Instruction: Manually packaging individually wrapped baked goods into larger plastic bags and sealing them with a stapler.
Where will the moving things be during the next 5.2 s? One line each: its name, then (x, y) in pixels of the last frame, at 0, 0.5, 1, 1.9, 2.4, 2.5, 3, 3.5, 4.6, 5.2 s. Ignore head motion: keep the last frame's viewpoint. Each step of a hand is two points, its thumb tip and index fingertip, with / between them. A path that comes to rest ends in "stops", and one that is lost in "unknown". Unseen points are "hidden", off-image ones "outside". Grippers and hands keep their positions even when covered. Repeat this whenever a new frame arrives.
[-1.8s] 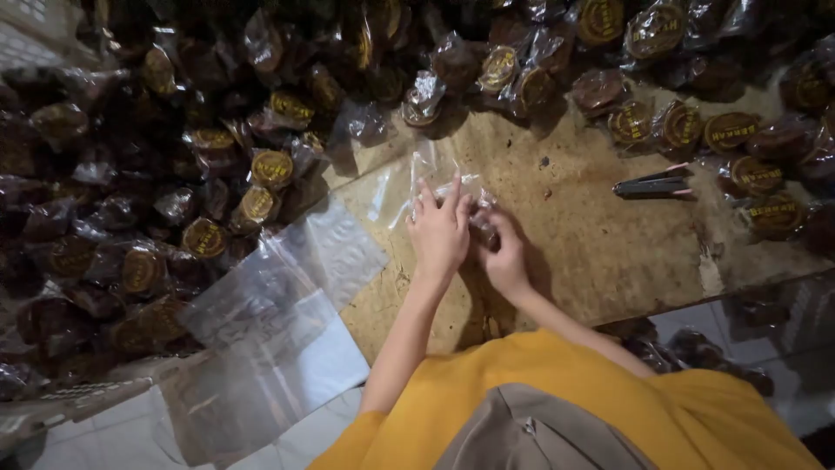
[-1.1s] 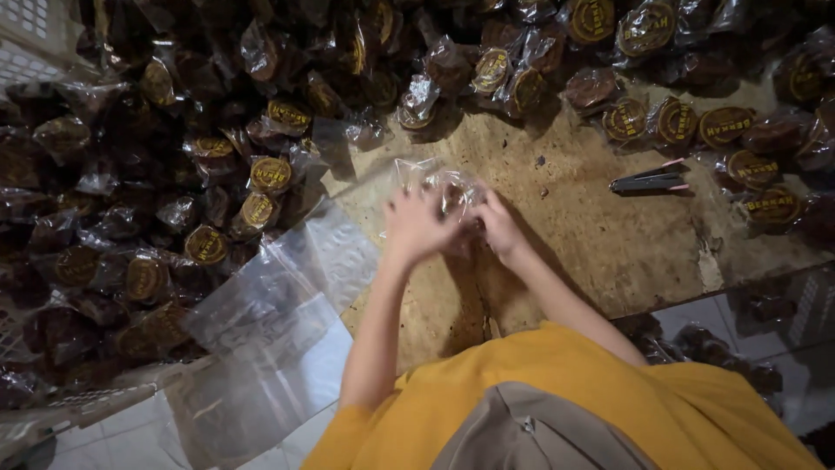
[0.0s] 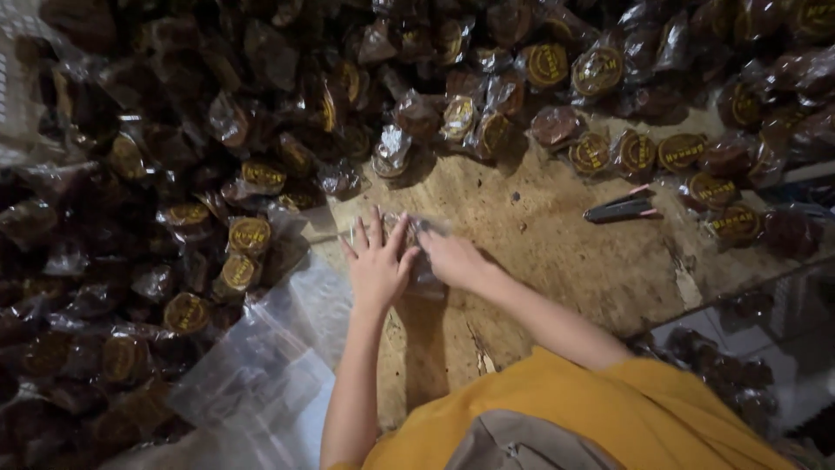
clear plastic bag: (407, 251) (399, 249) (396, 252) (388, 248) (421, 254) (428, 253) (428, 263) (425, 254) (421, 242) (426, 238)
wrapped brown cake: hidden (404, 246) (395, 252) (377, 244) (377, 244) (377, 244) (390, 236) (373, 225) (369, 199) (370, 208)
wrapped brown cake: (491, 134) (491, 148) (512, 164) (436, 259) (406, 246) (413, 251) (414, 276) (412, 256) (398, 231) (394, 237)
left hand: (420, 249)/(407, 215) (471, 277)/(431, 221) (437, 268)/(452, 244) (438, 257)/(433, 239) (511, 333)/(515, 315) (493, 305)/(486, 285) (384, 234)/(376, 239) (411, 232)/(406, 207) (416, 239)/(413, 211) (502, 294)/(529, 265)
right hand: (431, 255)/(422, 243) (488, 172)/(497, 135) (505, 183)/(530, 126) (429, 247)/(422, 236) (413, 246)/(424, 228) (419, 255)/(430, 231) (417, 280)/(404, 265) (414, 245)/(419, 219) (420, 264)/(427, 258) (452, 126)/(463, 92)

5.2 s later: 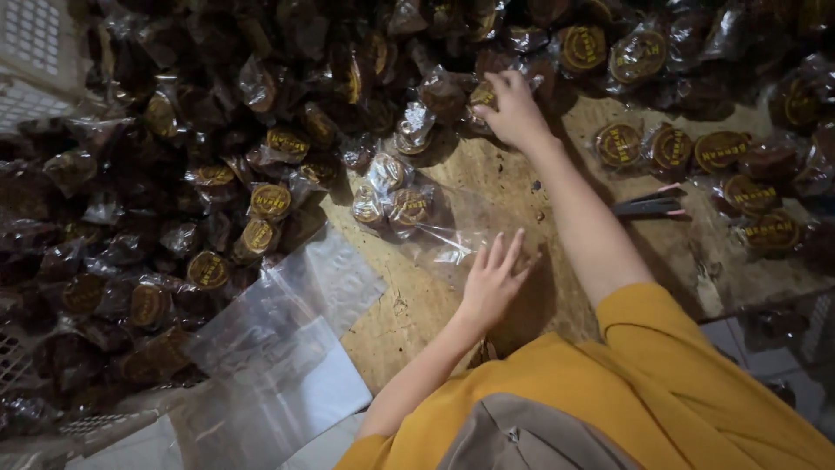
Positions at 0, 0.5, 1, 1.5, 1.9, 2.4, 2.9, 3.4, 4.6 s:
clear plastic bag: (437, 219) (432, 226) (427, 216) (426, 232) (426, 232) (415, 242) (422, 237) stops
wrapped brown cake: (487, 98) (478, 132) (553, 207) (508, 274) (467, 262) (430, 264) (433, 262) (413, 255) (416, 262)
left hand: (508, 282)/(538, 255) (509, 295)/(504, 269) (482, 272)/(491, 270) (486, 293)/(498, 269) (481, 303)/(506, 286) (491, 343)/(472, 308) (475, 306)/(422, 257) (485, 309)/(422, 258) (479, 299)/(492, 288)
right hand: (473, 107)/(488, 72) (470, 158)/(494, 101) (546, 224)/(538, 209) (517, 262)/(506, 261) (472, 257)/(479, 256) (422, 245)/(440, 251) (457, 287)/(451, 279) (447, 293)/(444, 285) (561, 77)/(612, 17)

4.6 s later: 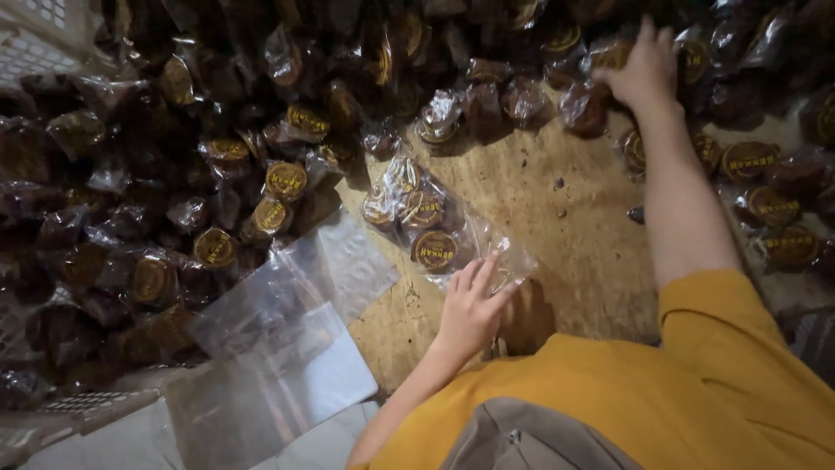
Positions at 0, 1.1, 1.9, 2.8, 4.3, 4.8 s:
wrapped brown cake: (611, 57) (521, 299) (525, 299) (493, 251) (469, 216) (451, 205)
left hand: (498, 293)/(514, 282) (491, 297)/(507, 265) (477, 307)/(501, 258) (516, 301)/(492, 236) (513, 254)/(488, 204) (518, 274)/(489, 203)
right hand: (593, 73)/(651, 14) (531, 276)/(514, 278) (528, 271)/(512, 273) (507, 268)/(514, 252) (478, 249)/(480, 240) (466, 246)/(468, 227)

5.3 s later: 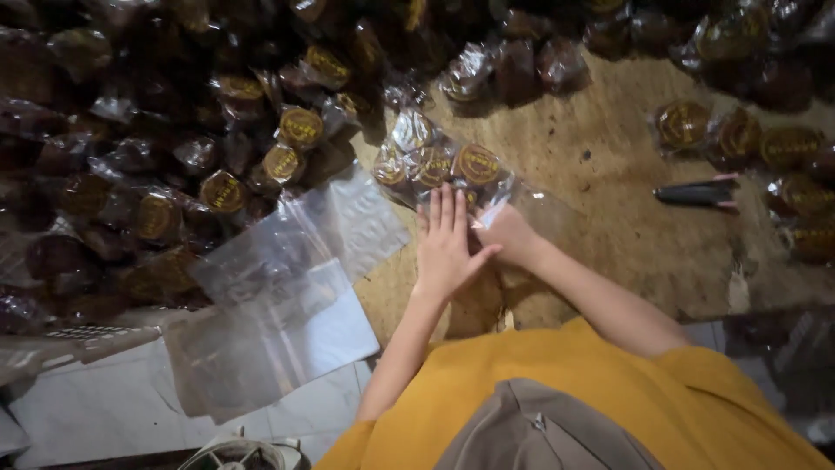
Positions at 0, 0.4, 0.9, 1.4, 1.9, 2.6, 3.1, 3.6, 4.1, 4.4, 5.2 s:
clear plastic bag: (463, 183) (451, 177) (448, 180) (455, 161) (467, 180) (433, 174) (462, 205) (471, 190) (476, 199) (478, 202) (493, 197)
left hand: (506, 251)/(461, 192) (506, 252)/(466, 194) (496, 262)/(460, 214) (457, 203)/(448, 157) (447, 175)/(443, 168) (424, 130)/(387, 103) (460, 198)/(468, 202) (466, 184)/(460, 148) (469, 205)/(473, 202) (475, 197)/(468, 179) (472, 204)/(462, 212)
right hand: (462, 251)/(463, 222) (494, 203)/(504, 197) (544, 254)/(519, 191) (527, 251)/(512, 249) (494, 134)/(527, 100) (460, 178)/(460, 182) (465, 209)/(464, 196) (477, 173)/(498, 145) (486, 206)/(483, 201) (485, 191)/(499, 180) (651, 214)/(673, 161)

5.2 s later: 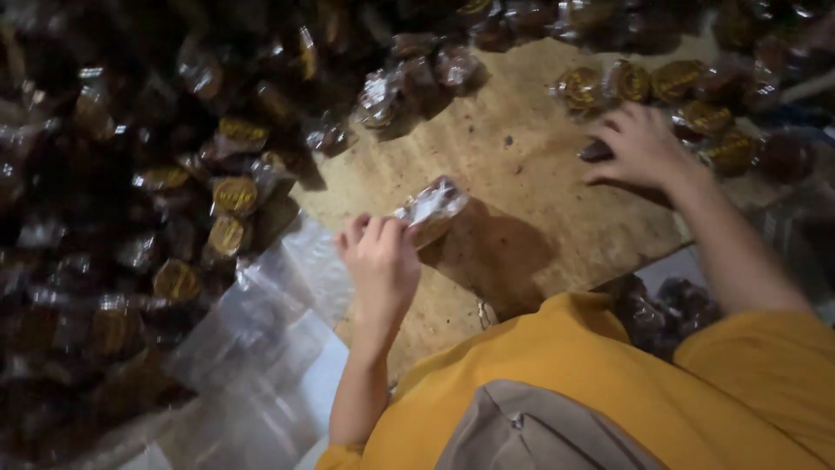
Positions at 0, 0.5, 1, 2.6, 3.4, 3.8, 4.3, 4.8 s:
clear plastic bag: (428, 211) (413, 226) (400, 239) (750, 353) hidden hidden hidden hidden
black and pink stapler: (600, 150) (429, 251) (410, 217) (518, 169) stops
clear plastic bag: (261, 300) (261, 300) (261, 300) (257, 296) (307, 284) (324, 251) (322, 254) (344, 244)
wrapped brown cake: (473, 6) (473, 6) (473, 6) (473, 6) (478, 23) (485, 52) (462, 182) (430, 244)
left hand: (412, 224)/(404, 234) (423, 236)/(418, 241) (410, 254)/(405, 257) (364, 260)/(343, 246) (396, 262)/(393, 270) (401, 266)/(400, 254) (409, 268)/(410, 256) (420, 268)/(419, 248)
right hand: (585, 181)/(588, 127) (422, 237)/(429, 237) (394, 200)/(421, 214) (831, 260)/(825, 263) (462, 38)/outside (466, 70)/(476, 53) (460, 206)/(450, 174) (418, 245)/(419, 226)

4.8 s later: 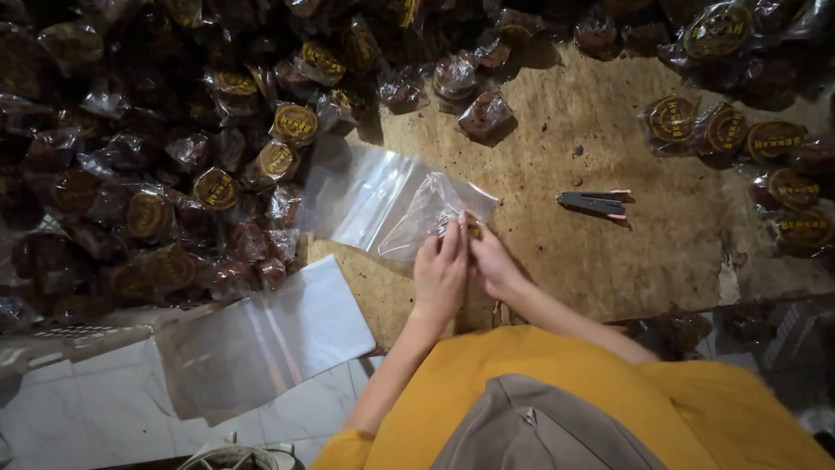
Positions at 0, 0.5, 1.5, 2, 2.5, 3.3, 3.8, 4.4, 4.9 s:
wrapped brown cake: (467, 228) (411, 235) (415, 217) (421, 217) (423, 205) (416, 201) (415, 183) (397, 191) (404, 175)
wrapped brown cake: (485, 116) (485, 116) (478, 117) (534, 212) (468, 205) (461, 188) (446, 175) (425, 168) (435, 171)
left hand: (453, 249)/(459, 229) (453, 246)/(453, 230) (459, 232)/(450, 194) (463, 219)/(463, 189) (463, 210)/(460, 176) (458, 190)/(451, 161) (440, 186)/(436, 155) (386, 173)/(385, 181) (422, 177)/(412, 148)
right hand: (455, 226)/(460, 208) (442, 258)/(441, 254) (457, 127)/(483, 98) (538, 214)/(522, 191) (454, 213)/(469, 188) (463, 188)/(473, 201) (458, 209)/(460, 208) (433, 225)/(446, 218) (440, 211)/(441, 205)

